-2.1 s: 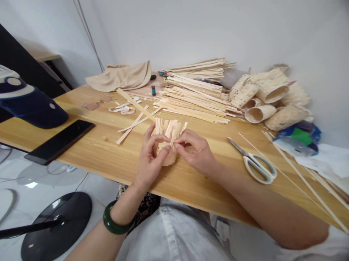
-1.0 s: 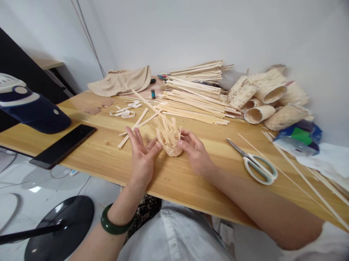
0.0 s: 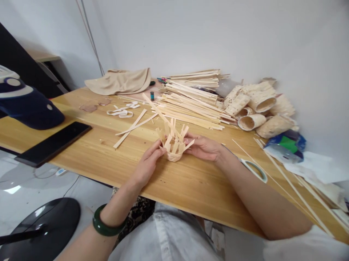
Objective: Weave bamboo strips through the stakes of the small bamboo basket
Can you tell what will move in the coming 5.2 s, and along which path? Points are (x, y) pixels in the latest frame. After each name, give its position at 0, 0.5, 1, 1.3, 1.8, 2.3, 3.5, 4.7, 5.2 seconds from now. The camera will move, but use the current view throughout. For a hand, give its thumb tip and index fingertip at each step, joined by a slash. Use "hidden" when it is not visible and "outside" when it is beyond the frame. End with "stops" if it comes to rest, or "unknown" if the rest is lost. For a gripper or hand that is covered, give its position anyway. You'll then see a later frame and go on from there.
small woven bamboo basket: (174, 146) (174, 144) (171, 143) (164, 138) (168, 131) (172, 130) (179, 123) (167, 182) (156, 213)
flat bamboo weaving strip: (157, 111) (158, 115) (166, 113) hidden hidden hidden hidden (198, 161) (196, 193)
left hand: (166, 148)/(170, 139) (167, 143)/(161, 137) (180, 158)/(169, 135) (177, 149)/(168, 140) (178, 145)/(165, 130) (183, 145)/(169, 120) (183, 130)/(173, 116) (168, 172)/(178, 169) (164, 199)/(168, 189)
right hand: (181, 143)/(178, 138) (179, 139)/(177, 138) (177, 133)/(176, 140) (174, 143)/(175, 129) (175, 143)/(173, 122) (175, 148)/(179, 121) (181, 138)/(188, 117) (174, 184)/(174, 169) (168, 217)/(167, 201)

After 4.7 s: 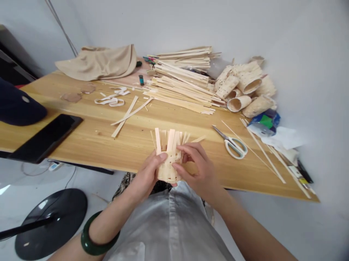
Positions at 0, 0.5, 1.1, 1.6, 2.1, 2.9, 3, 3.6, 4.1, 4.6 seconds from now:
small woven bamboo basket: (170, 161) (164, 184) (161, 185) (162, 191) (162, 191) (161, 184) (159, 185) (173, 208) (167, 204) (170, 215)
flat bamboo weaving strip: (195, 141) (194, 166) hidden hidden (199, 170) (186, 163) (192, 150) (219, 176) (217, 188) (193, 199)
left hand: (171, 153)/(177, 150) (169, 174)/(170, 167) (173, 188)/(168, 168) (171, 185)/(173, 173) (162, 181)/(171, 179) (171, 194)/(162, 172) (170, 193)/(161, 171) (169, 189)/(178, 193) (165, 209)/(165, 196) (166, 209)/(164, 203)
right hand: (175, 162)/(175, 150) (174, 186)/(172, 175) (180, 170)/(180, 178) (173, 172)/(180, 187) (187, 158)/(183, 158) (174, 173)/(177, 180) (167, 176)/(172, 182) (171, 184)/(177, 194) (170, 184)/(177, 198) (192, 184)/(187, 179)

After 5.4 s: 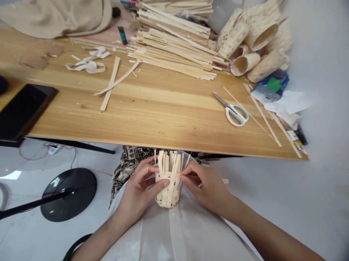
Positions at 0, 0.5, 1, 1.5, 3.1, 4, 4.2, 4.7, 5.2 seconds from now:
small woven bamboo basket: (168, 183) (165, 187) (162, 178) (148, 175) (161, 178) stops
flat bamboo weaving strip: (213, 181) (214, 179) (197, 183) (132, 188) (195, 175) (194, 174) (193, 177) (195, 182) (201, 195)
left hand: (169, 181)/(163, 176) (175, 195)/(172, 169) (168, 177)/(169, 167) (137, 164)/(156, 162) (157, 167)/(164, 160) (171, 173)/(164, 162) (167, 169)/(162, 158) (165, 171)/(166, 162) (171, 178)/(166, 163)
right hand: (182, 176)/(184, 180) (177, 187)/(179, 193) (233, 145)/(224, 142) (165, 162)/(159, 161) (173, 173)/(172, 175) (172, 174)/(172, 177) (169, 176)/(168, 177) (171, 175)/(169, 159) (164, 172)/(170, 179)

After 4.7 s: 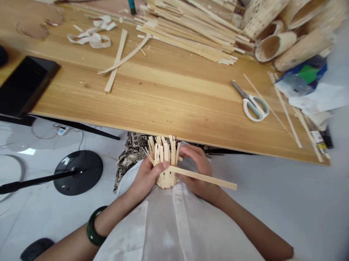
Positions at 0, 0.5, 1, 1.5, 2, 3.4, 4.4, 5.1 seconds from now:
small woven bamboo basket: (166, 167) (167, 169) (166, 169) (165, 168) (165, 169) (163, 167) (168, 170) (172, 179)
flat bamboo weaving strip: (202, 177) (209, 191) (202, 180) (197, 166) (199, 172) (191, 158) (193, 159) (204, 171)
left hand: (171, 162)/(171, 153) (177, 170)/(172, 154) (173, 166)/(170, 159) (170, 161)/(169, 155) (170, 163)/(170, 157) (169, 158)/(168, 160) (173, 168)/(173, 150) (169, 197)/(156, 167)
right hand: (177, 167)/(176, 151) (170, 164)/(176, 171) (172, 172)/(175, 173) (174, 163)/(178, 153) (170, 169)/(169, 167) (171, 161)/(174, 162) (181, 162)/(171, 156) (190, 175)/(179, 159)

